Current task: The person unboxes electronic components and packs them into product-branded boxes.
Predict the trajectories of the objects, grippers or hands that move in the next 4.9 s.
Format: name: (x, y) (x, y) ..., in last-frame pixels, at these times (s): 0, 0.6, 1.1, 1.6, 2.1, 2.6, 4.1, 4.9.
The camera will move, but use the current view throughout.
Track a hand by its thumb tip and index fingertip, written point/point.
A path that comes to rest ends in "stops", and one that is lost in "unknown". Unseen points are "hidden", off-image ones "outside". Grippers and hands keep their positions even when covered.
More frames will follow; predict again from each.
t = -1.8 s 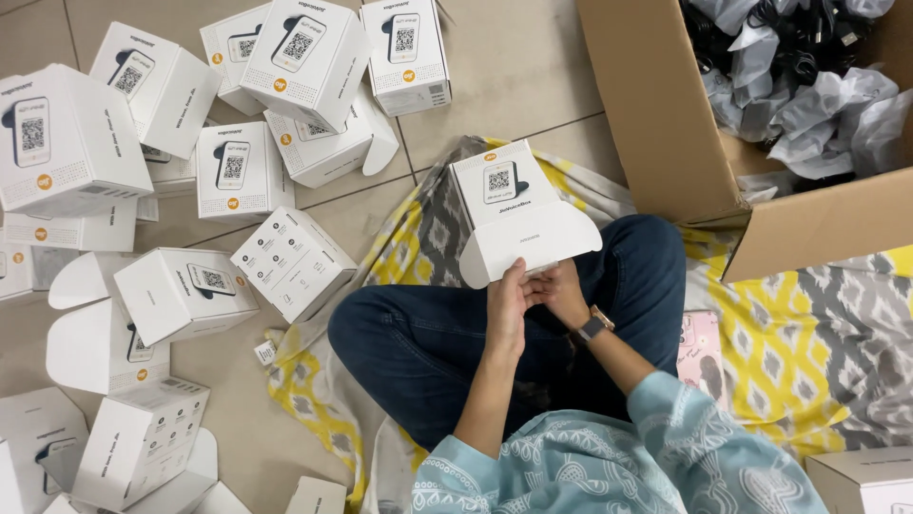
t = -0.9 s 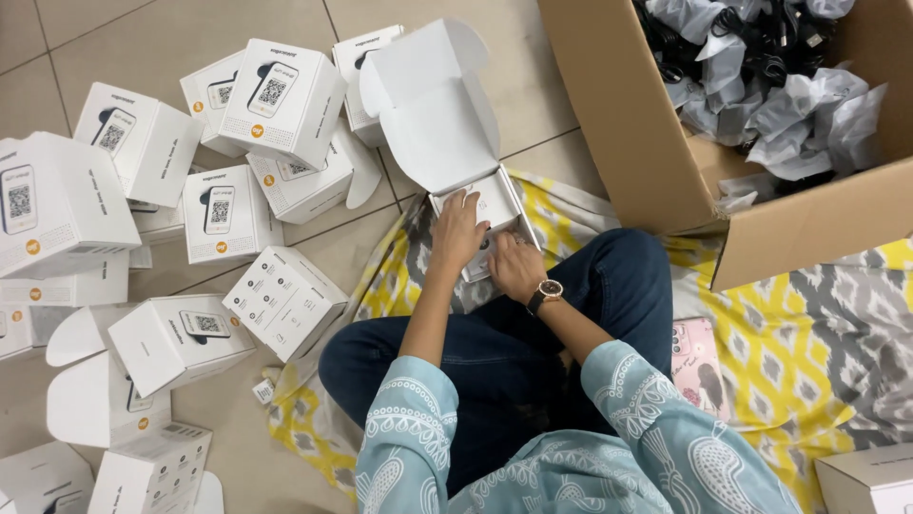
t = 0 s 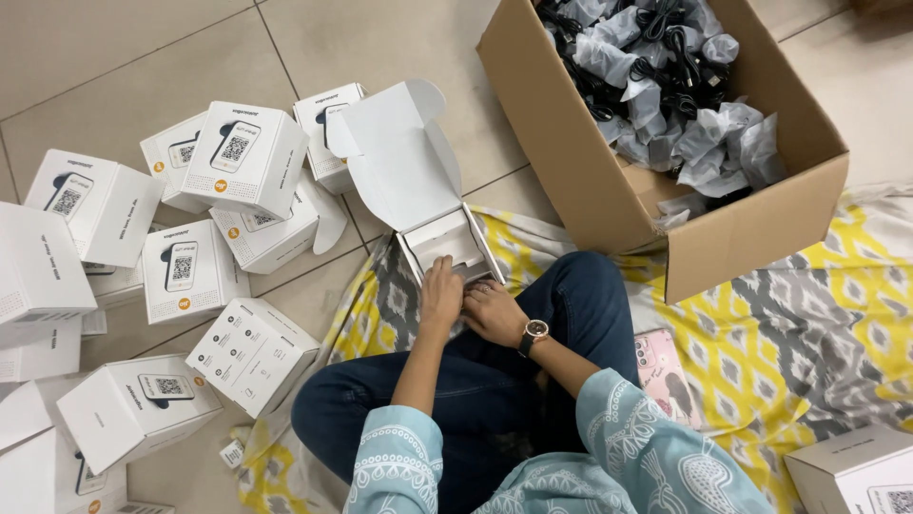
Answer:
white branded product box: (448, 254) (446, 249) (445, 251) (425, 263) stops
left hand: (455, 282)/(455, 285) (449, 288)/(452, 283) (450, 280)/(451, 277) (531, 236)/(533, 215) (661, 198)/(638, 203) (645, 198)/(627, 204) (649, 196)/(636, 204) (639, 204)/(636, 187)
right hand: (462, 314)/(465, 305) (463, 322)/(459, 303) (468, 323)/(461, 298) (538, 287)/(527, 273) (684, 149)/(683, 135) (649, 153)/(645, 149) (628, 206)/(625, 201) (621, 166)/(624, 170)

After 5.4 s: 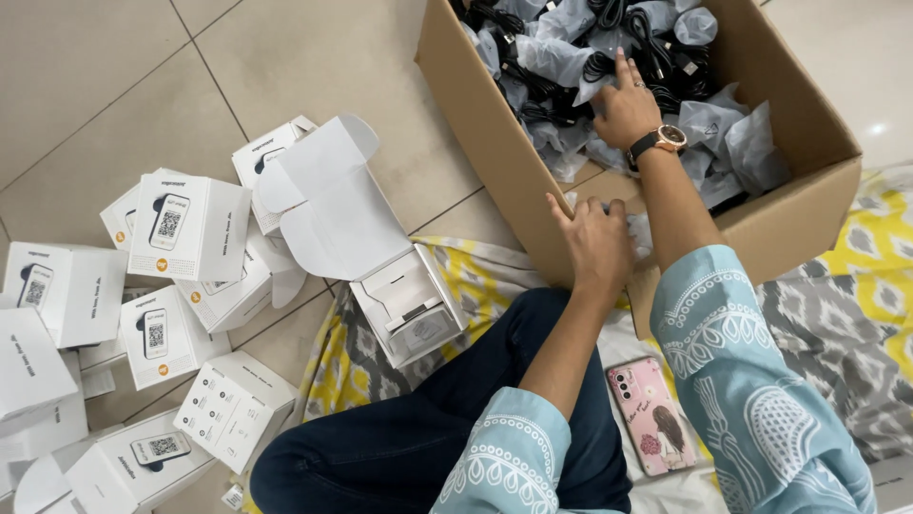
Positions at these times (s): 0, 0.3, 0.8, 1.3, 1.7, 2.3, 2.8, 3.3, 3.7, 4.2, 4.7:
coiled black USB cable: (603, 67) (599, 83) (602, 94) (720, 75) (542, 182) (391, 315) (409, 300) stops
plastic-wrapped power adapter: (638, 233) (636, 232) (635, 234) (634, 242) (398, 296) (320, 368) (337, 371) (324, 382) (328, 385) (329, 359) (388, 320)
left hand: (616, 224)/(612, 208) (619, 223)/(618, 208) (615, 218)/(618, 205) (630, 237)/(618, 208) (396, 274)/(422, 290) (333, 359)/(352, 349) (362, 377)/(353, 366) (360, 383)/(314, 360) (367, 384)/(336, 355) (346, 352)/(346, 340) (401, 312)/(389, 289)
right hand: (602, 112)/(603, 92) (580, 130)/(593, 101) (594, 138)/(602, 113) (720, 90)/(732, 90) (522, 192)/(534, 170) (360, 349)/(365, 320) (361, 351)/(364, 348) (353, 364)/(363, 351) (361, 378)/(374, 351) (413, 359)/(413, 319) (413, 357)/(412, 318)

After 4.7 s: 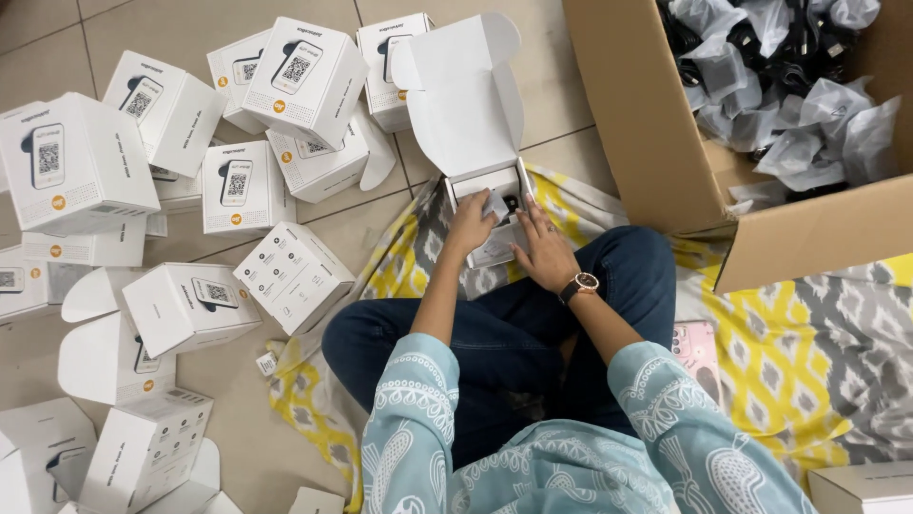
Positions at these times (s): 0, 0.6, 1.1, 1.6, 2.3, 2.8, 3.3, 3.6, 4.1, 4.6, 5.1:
left hand: (497, 211)/(488, 187) (502, 222)/(494, 190) (497, 216)/(482, 187) (491, 227)/(486, 219) (482, 192)/(478, 193) (499, 213)/(491, 187) (495, 227)/(486, 179) (486, 207)/(485, 175) (493, 208)/(484, 176) (488, 213)/(478, 179) (483, 218)/(479, 181)

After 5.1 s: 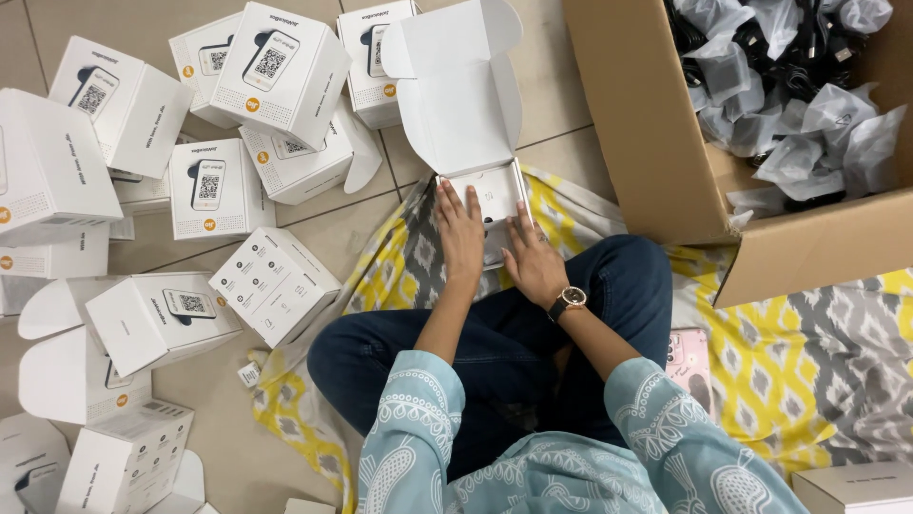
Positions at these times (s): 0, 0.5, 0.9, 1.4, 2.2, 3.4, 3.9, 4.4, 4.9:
white branded product box: (481, 206) (481, 206) (483, 203) (497, 210) (501, 211) (488, 217) stops
left hand: (472, 222)/(468, 184) (473, 185)/(450, 168) (464, 199)/(430, 167) (493, 252)/(470, 226) (499, 282)/(476, 246) (473, 247)/(454, 252) (487, 254)/(456, 229) (493, 267)/(450, 232) (493, 270)/(449, 233)
right hand: (504, 253)/(510, 219) (506, 252)/(512, 218) (507, 254)/(511, 218) (523, 250)/(530, 223) (523, 278)/(531, 246) (512, 234)/(530, 243) (507, 239)/(526, 233) (506, 243)/(529, 229) (499, 256)/(533, 225)

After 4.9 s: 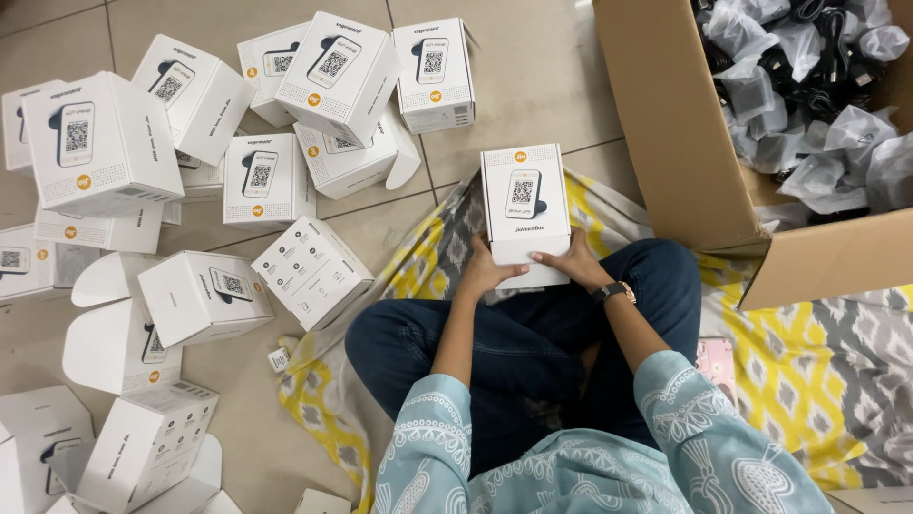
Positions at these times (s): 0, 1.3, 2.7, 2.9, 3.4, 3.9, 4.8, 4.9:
white branded product box: (526, 211) (525, 208) (532, 206) (552, 201) outside outside outside outside
left hand: (528, 266)/(485, 232) (523, 263)/(486, 246) (500, 244)/(482, 236) (502, 246)/(487, 233) (757, 323)/(718, 266) (804, 409)/(789, 375) (813, 453)/(806, 395) (819, 452)/(802, 388)
right hand: (535, 253)/(566, 228) (534, 258)/(561, 235) (553, 239)/(552, 238) (556, 247)/(567, 237) (774, 368)/(807, 353) (824, 463)/(815, 469) (810, 503)/outside outside

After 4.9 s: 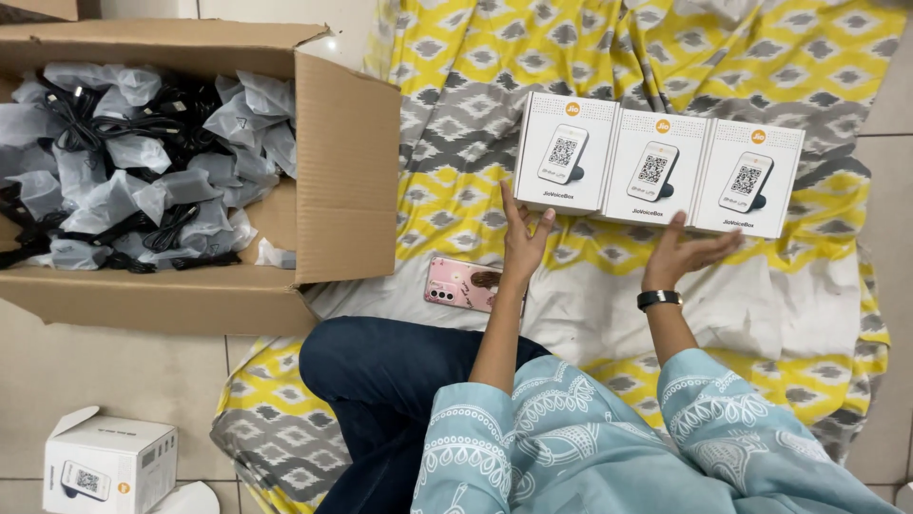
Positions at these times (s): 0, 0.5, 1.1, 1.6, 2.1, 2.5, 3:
white branded product box: (565, 153) (562, 154) (563, 144) (564, 140) (584, 119) (577, 108) (577, 108)
white branded product box: (655, 168) (646, 169) (652, 150) (653, 142) (668, 132) (658, 118) (658, 118)
white branded product box: (747, 178) (745, 166) (754, 152) (754, 152) (754, 152) (755, 136) (735, 126)
left hand: (551, 212)/(499, 186) (561, 220)/(511, 183) (563, 219)/(513, 175) (567, 210)/(498, 178) (583, 194)/(523, 164) (548, 224)/(494, 196) (576, 197)/(527, 156)
right hand: (647, 211)/(714, 199) (665, 191)/(737, 220) (673, 168)/(658, 169) (674, 169)/(661, 183) (679, 162)/(665, 170) (702, 136)/(784, 125) (683, 134)/(719, 100)

